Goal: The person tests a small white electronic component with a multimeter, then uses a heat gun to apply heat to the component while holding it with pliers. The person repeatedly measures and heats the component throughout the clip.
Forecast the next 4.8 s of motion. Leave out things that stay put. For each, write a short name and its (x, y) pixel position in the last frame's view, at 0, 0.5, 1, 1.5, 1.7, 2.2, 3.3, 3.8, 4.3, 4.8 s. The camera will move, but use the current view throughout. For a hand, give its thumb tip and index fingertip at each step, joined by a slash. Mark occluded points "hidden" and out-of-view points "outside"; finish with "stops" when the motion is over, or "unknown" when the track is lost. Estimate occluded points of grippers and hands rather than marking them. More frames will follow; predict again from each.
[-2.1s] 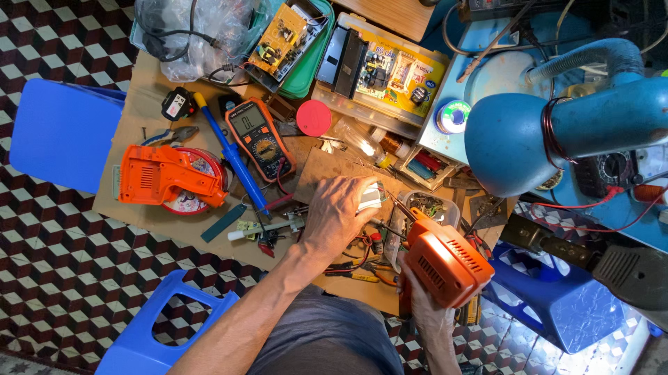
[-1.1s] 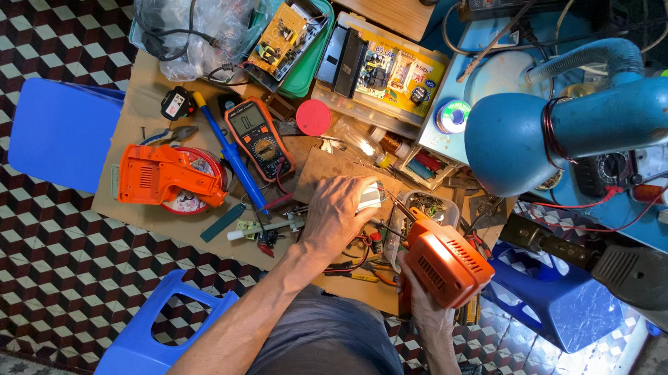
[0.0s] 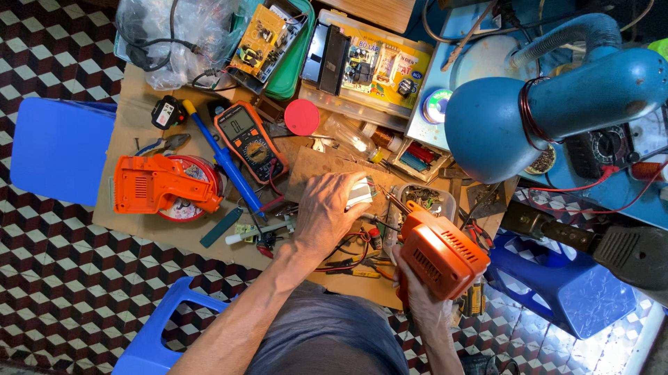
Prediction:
orange soldering gun: (441, 255) (440, 254) (440, 254) (497, 273) (552, 256) (542, 241) (441, 257) (435, 253) stops
right hand: (399, 257)/(400, 256) (395, 255)/(395, 257) (396, 256)/(397, 255) (456, 254)/(456, 253) (511, 235)/(514, 236) (509, 222)/(503, 231) (393, 258)/(397, 272) (392, 256)/(394, 261) stops

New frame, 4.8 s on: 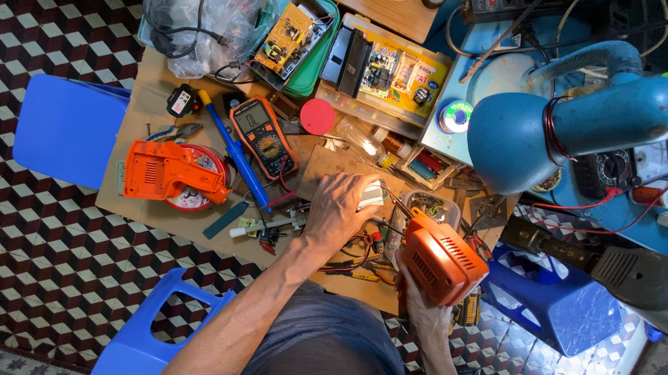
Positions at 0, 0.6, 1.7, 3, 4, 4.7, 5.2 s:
orange soldering gun: (443, 259) (442, 259) (453, 282) (422, 265) (452, 283) stops
small white and gray transformer: (371, 194) (370, 195) (360, 197) (354, 191) (369, 197) (374, 206) (370, 206)
black cable with metal connector: (389, 226) (389, 226) (389, 226) (389, 226) (389, 226) (415, 236) (401, 235)
left hand: (379, 209)/(374, 175) (377, 209)/(375, 176) (375, 211)/(373, 180) (375, 217)/(373, 174) (388, 217)/(386, 185) (392, 221)/(392, 199) (384, 222)/(386, 199)
right hand: (399, 261)/(402, 271) (399, 260)/(399, 274) (416, 273)/(419, 271) (407, 275)/(432, 284) (421, 255)/(429, 236) (444, 250)/(445, 233) (433, 243)/(433, 226)

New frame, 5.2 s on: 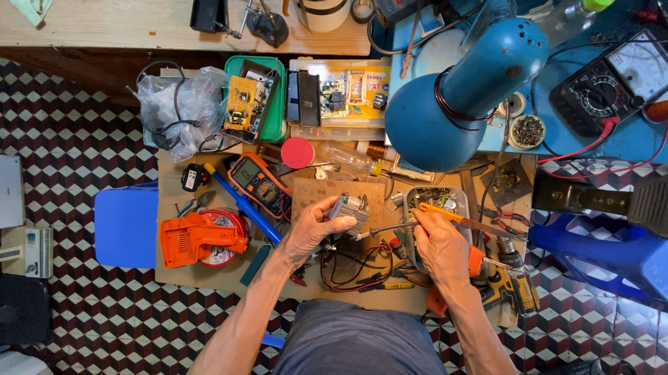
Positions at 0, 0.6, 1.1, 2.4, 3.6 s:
left hand: (351, 222)/(355, 200) (334, 215)/(349, 216) (335, 211)/(355, 209) (357, 218)/(341, 187) (300, 220)/(302, 212)
right hand: (420, 226)/(417, 210) (421, 224)/(416, 209) (421, 224)/(416, 208) (404, 242)/(402, 231) (389, 251)/(394, 235)

